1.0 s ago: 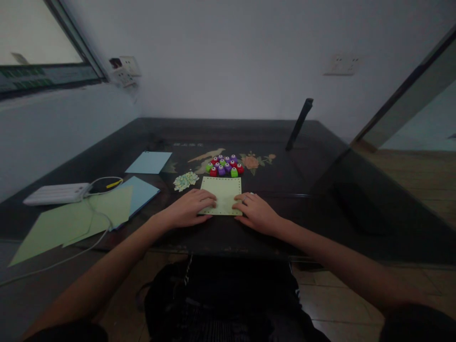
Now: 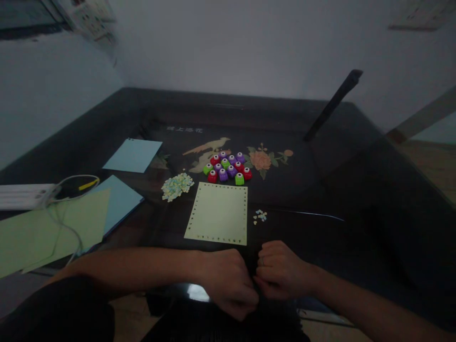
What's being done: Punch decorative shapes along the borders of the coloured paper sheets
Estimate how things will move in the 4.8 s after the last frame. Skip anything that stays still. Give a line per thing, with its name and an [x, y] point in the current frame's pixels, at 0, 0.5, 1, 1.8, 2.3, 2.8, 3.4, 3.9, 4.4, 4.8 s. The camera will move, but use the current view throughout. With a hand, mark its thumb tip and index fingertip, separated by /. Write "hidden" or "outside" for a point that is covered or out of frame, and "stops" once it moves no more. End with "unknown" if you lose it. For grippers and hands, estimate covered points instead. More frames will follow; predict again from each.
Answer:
pale green paper sheet with punched border: [219, 212] [219, 212] [219, 212] [220, 212] [220, 212] [220, 212] [219, 212] [239, 197] [234, 196] [226, 190]
left hand: [247, 313]/[236, 304] [250, 309]/[238, 300] [217, 202]/[222, 198] [205, 200]/[205, 183] [203, 197]/[205, 184] [202, 195]/[204, 186] [201, 186]/[199, 185] [213, 195]/[214, 196] [222, 209]/[219, 220] [217, 203]/[213, 212]
right hand: [255, 278]/[267, 285] [256, 272]/[267, 282] [265, 226]/[267, 236] [242, 202]/[245, 186] [242, 203]/[245, 190] [242, 203]/[244, 187] [243, 200]/[247, 178] [261, 202]/[266, 215] [260, 205]/[268, 218] [259, 197]/[262, 209]

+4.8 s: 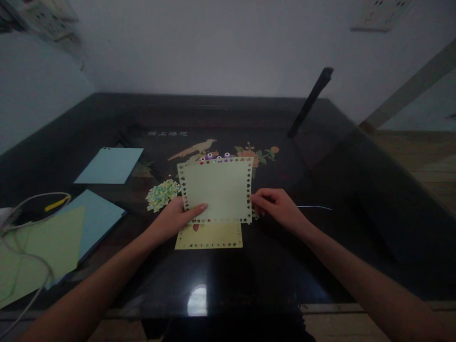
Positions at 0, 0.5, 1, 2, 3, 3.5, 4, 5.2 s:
pale green paper sheet with punched border: [217, 192] [205, 172] [218, 177] [225, 185] [223, 184] [223, 184] [225, 184] [225, 187]
red craft punch: hidden [242, 170] [255, 174] [271, 203] [271, 206] [270, 207] [268, 210] [264, 212]
left hand: [207, 207]/[204, 216] [199, 193]/[198, 197] [211, 200]/[203, 215] [219, 210]/[213, 229] [218, 213]/[210, 232] [218, 212]/[211, 231] [219, 214]/[212, 232] [219, 218]/[215, 232]
right hand: [250, 195]/[254, 207] [235, 171]/[235, 170] [249, 177]/[246, 176] [269, 211]/[265, 198] [272, 208]/[265, 199] [270, 210]/[265, 199] [268, 214]/[264, 202] [269, 209]/[262, 205]

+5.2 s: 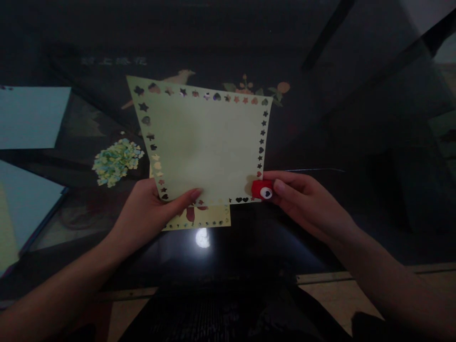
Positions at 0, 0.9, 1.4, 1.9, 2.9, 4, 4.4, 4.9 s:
right hand: [269, 184]/[259, 177] [258, 202]/[255, 182] [258, 202]/[255, 184] [258, 203]/[256, 186] [258, 198]/[254, 183] stops

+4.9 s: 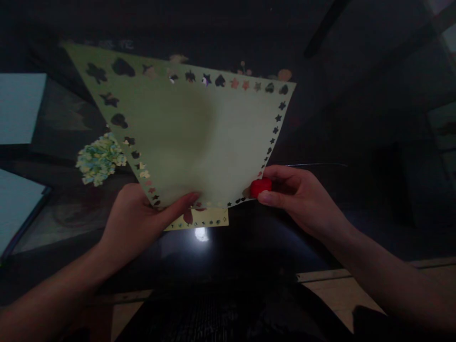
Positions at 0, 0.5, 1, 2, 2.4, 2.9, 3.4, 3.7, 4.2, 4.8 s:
pale green paper sheet with punched border: [199, 144] [198, 140] [196, 144] [188, 134] [183, 133] [172, 122] [172, 122] [172, 124] [174, 127] [175, 127]
red craft punch: [261, 188] [263, 187] [260, 186] [270, 173] [274, 166] [270, 170] [273, 172] [275, 167] [275, 167] [326, 100]
left hand: [192, 194]/[187, 219] [196, 197]/[189, 219] [193, 194]/[190, 214] [185, 182]/[179, 206] [181, 179]/[175, 203] [173, 172]/[168, 196] [171, 172]/[167, 196] [172, 173]/[166, 195] [173, 174]/[164, 200] [177, 178]/[176, 201]
right hand: [256, 199]/[255, 180] [256, 196]/[255, 179] [254, 196]/[253, 177] [272, 173]/[259, 164] [288, 152]/[259, 165] [283, 161]/[256, 169] [285, 165]/[258, 168] [281, 166]/[263, 158] [278, 162]/[265, 159] [316, 109]/[319, 96]

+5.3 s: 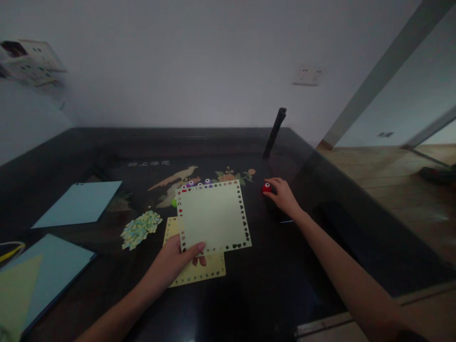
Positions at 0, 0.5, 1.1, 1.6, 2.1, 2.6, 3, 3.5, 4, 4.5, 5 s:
pale green paper sheet with punched border: [212, 217] [218, 220] [226, 220] [264, 209] [287, 229] [284, 229] stops
left hand: [207, 243]/[203, 256] [209, 245]/[207, 251] [200, 232]/[196, 227] [240, 219]/[241, 216] [267, 233]/[268, 230] [275, 259]/[280, 240] [271, 259]/[280, 242] [271, 248]/[277, 224] [168, 219]/[174, 213] [179, 236]/[178, 215] [179, 236]/[178, 218]
right hand: [265, 191]/[264, 182] [242, 225]/[244, 232] [249, 223]/[252, 222] [287, 214]/[286, 206] [306, 225]/[306, 216] [301, 231]/[295, 219] [300, 236]/[294, 222] [307, 230]/[303, 221] [267, 223]/[264, 223] [213, 229]/[215, 212] [215, 228]/[216, 214]

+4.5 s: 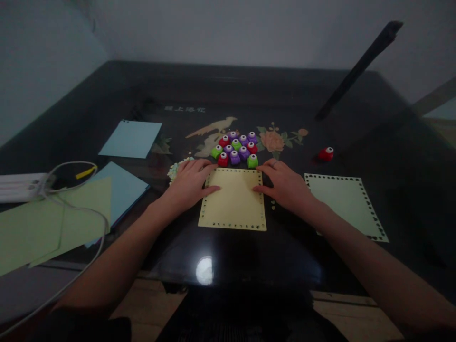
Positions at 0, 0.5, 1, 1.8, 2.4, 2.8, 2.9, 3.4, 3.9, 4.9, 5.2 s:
yellow paper sheet with punched border: [234, 197] [234, 197] [234, 196] [268, 179] [274, 187] [281, 188] [294, 179] [323, 167] stops
left hand: [218, 186]/[217, 167] [217, 187]/[217, 169] [214, 182]/[217, 171] [238, 189]/[239, 192] [243, 198]/[241, 209] [244, 196]/[240, 211] [243, 192]/[243, 202] [226, 173]/[228, 177] [215, 150]/[215, 147] [215, 154]/[213, 150] [219, 149]/[219, 143]
right hand: [253, 187]/[255, 171] [255, 187]/[257, 173] [256, 187]/[260, 180] [282, 190]/[276, 186] [283, 202]/[277, 198] [289, 202]/[282, 199] [298, 196]/[292, 194] [319, 187]/[310, 183] [317, 189]/[314, 185] [316, 188]/[312, 182] [314, 188]/[311, 182]

